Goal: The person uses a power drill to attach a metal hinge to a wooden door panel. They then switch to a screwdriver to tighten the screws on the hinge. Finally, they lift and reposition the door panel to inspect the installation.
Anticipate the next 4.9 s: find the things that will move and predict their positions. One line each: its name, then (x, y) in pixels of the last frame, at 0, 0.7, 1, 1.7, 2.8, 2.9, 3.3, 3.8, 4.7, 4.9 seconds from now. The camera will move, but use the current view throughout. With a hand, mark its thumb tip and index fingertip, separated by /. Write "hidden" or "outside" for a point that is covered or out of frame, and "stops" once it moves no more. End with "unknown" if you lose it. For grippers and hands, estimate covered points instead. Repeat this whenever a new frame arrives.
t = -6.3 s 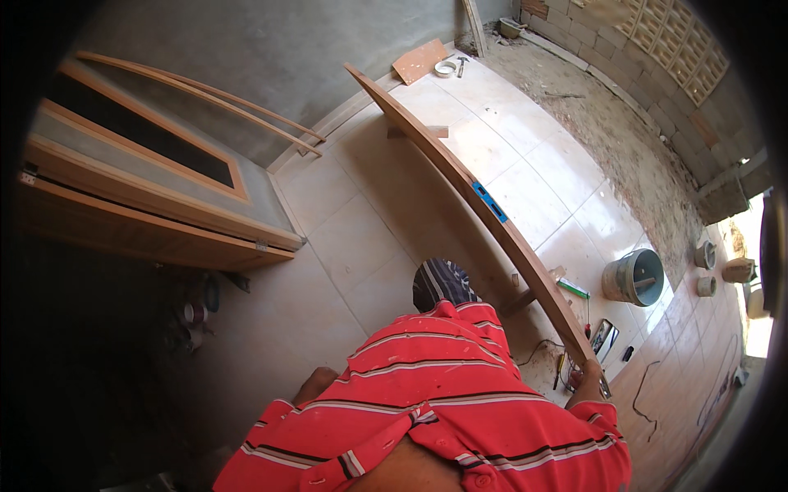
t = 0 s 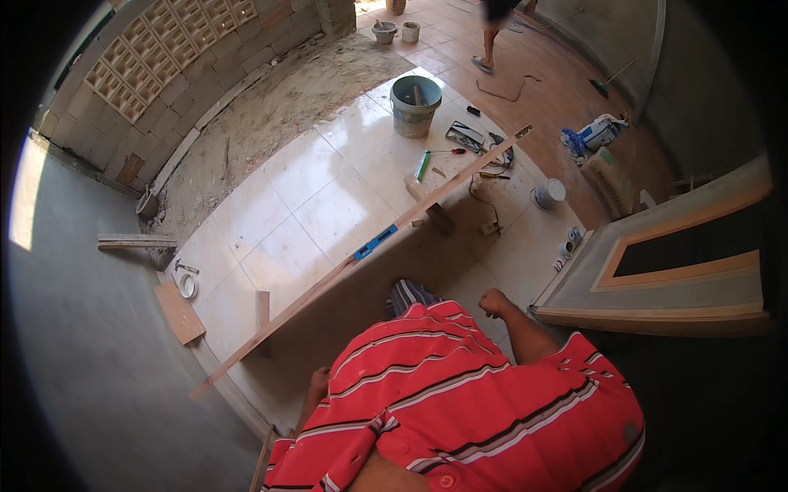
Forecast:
wooden door panel: (373, 246) (373, 246) (373, 246) (372, 242) (383, 247) (382, 246) (376, 233) (373, 229) (372, 222) (369, 217)
chisel with wooden handle: hidden (422, 185) (422, 185) (427, 191) (436, 202) (436, 202) (436, 202) (439, 203) (433, 174) (414, 172)
left hand: (337, 370)/(335, 368) (336, 341)/(337, 346) (338, 330)/(336, 337) (298, 321)/(298, 336) (285, 347)/(294, 356) (284, 346)/(293, 354) (278, 331)/(284, 338) (277, 325)/(283, 333) (285, 313)/(290, 325) (284, 310)/(290, 322)
right hand: (480, 307)/(481, 308) (453, 239)/(453, 233) (420, 223)/(416, 214) (432, 195)/(434, 193) (438, 203)/(442, 203) (438, 202)/(441, 202) (438, 201)/(442, 202) (439, 200)/(443, 201) (427, 166)/(426, 170) (415, 167)/(418, 173)

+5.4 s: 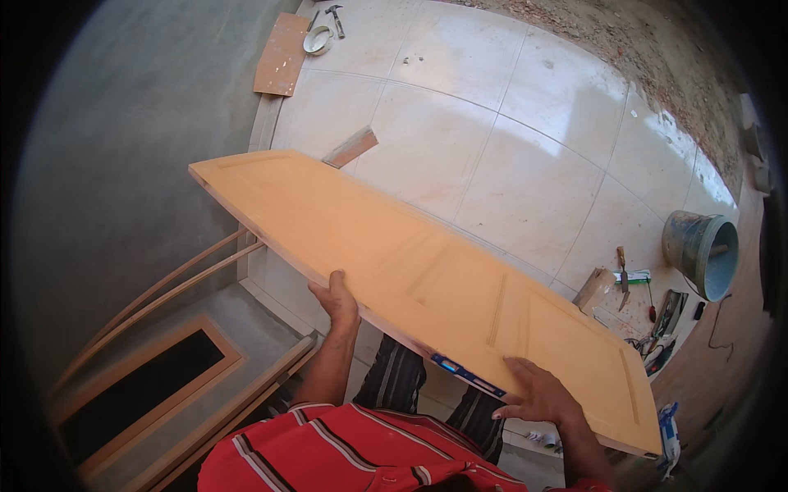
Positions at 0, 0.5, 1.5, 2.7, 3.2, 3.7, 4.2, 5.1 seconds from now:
wooden door panel: (458, 289) (462, 301) (477, 309) (485, 384) (562, 349) (649, 242) (663, 292) (706, 205)
left hand: (337, 271)/(318, 267) (330, 241)/(348, 241) (343, 239)/(353, 221) (329, 186)/(357, 165) (468, 22)/(485, 33) outside unknown
right hand: (500, 409)/(511, 362) (511, 380)/(515, 343) (524, 381)/(523, 343) (511, 484)/(529, 442) (522, 468)/(552, 427) (518, 439)/(571, 388) (479, 399)/(538, 372) (405, 170)/(496, 205)

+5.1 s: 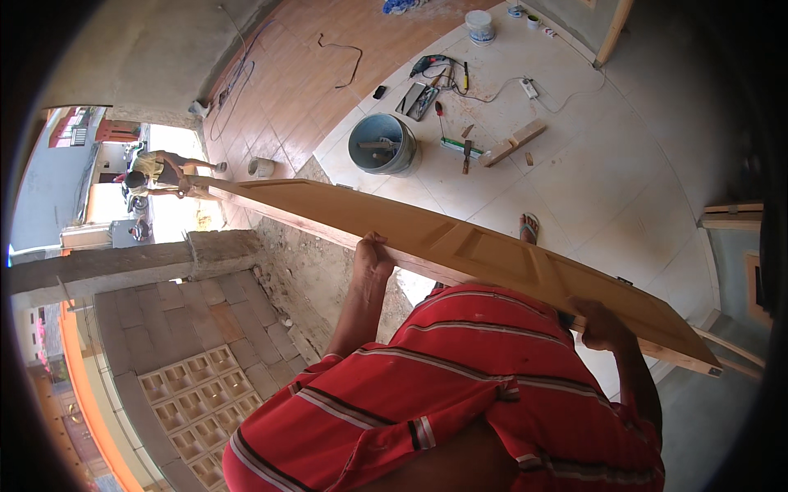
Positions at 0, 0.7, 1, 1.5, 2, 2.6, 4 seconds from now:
wooden door panel: (474, 252) (495, 263) (521, 284) (544, 270) (592, 242) (590, 210) (619, 260)
left hand: (384, 236)/(382, 227) (375, 218)/(374, 209) (380, 210)/(385, 195) (430, 185)/(429, 172) (509, 147)/(506, 143) (540, 141)/(542, 138) (584, 193)/(584, 191)
right hand: (589, 332)/(571, 299) (568, 351)/(562, 316) (563, 365)/(560, 330) (570, 370)/(575, 333) (603, 352)/(609, 316) (612, 342)/(619, 311) (630, 371)/(634, 346)

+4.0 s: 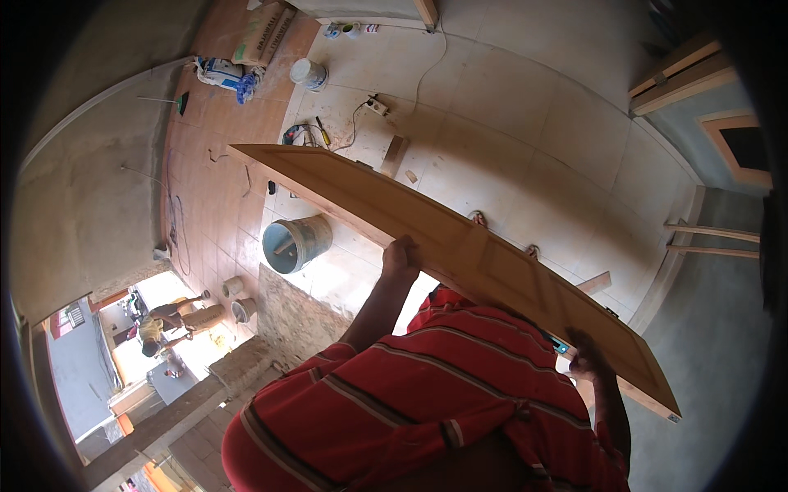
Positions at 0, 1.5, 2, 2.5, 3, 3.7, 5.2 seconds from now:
wooden door panel: (492, 271) (531, 278) (548, 284) (559, 286) (561, 282) (553, 277) (558, 282)
left hand: (412, 237)/(408, 238) (469, 251)/(464, 256) (462, 249)/(465, 247) (469, 245)/(463, 248) (472, 245)/(465, 247) (483, 244)/(480, 247) (478, 230)/(478, 229)
right hand: (574, 357)/(569, 329) (598, 357)/(591, 333) (592, 352)/(588, 327) (593, 350)/(588, 323) (593, 342)/(588, 317) (597, 338)/(592, 315) (563, 296)/(579, 281)

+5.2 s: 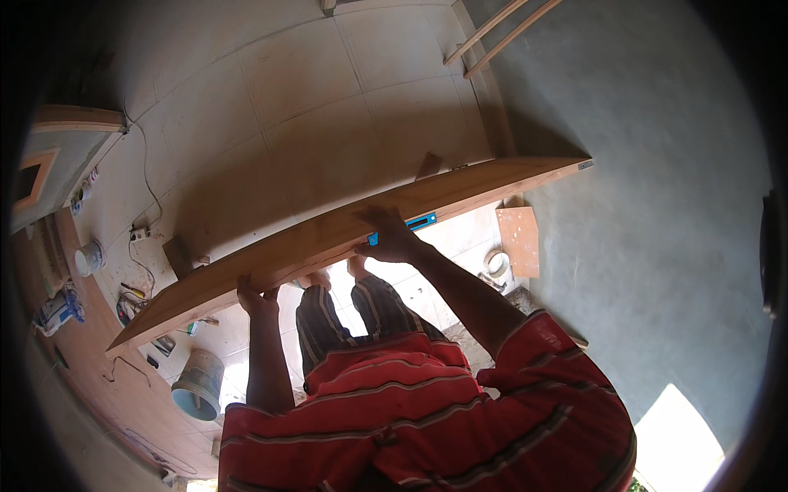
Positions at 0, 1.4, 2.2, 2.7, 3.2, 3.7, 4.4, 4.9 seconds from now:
wooden door panel: (351, 231) (446, 189) (477, 171) (477, 171) (481, 167) (492, 168) (469, 176) (466, 174)
left hand: (243, 272)/(249, 265) (272, 236)/(237, 225) (454, 172)/(452, 174) (451, 174)/(445, 174) (440, 167)/(434, 164) (478, 212)/(481, 190) (472, 205)/(480, 185) (471, 202)/(478, 184)
right hand: (367, 239)/(366, 211) (527, 176)/(519, 175) (525, 198)/(522, 198) (530, 194)/(527, 193) (528, 189)/(523, 189) (527, 172)/(522, 173) (529, 170)/(529, 169) (528, 170)/(527, 168)

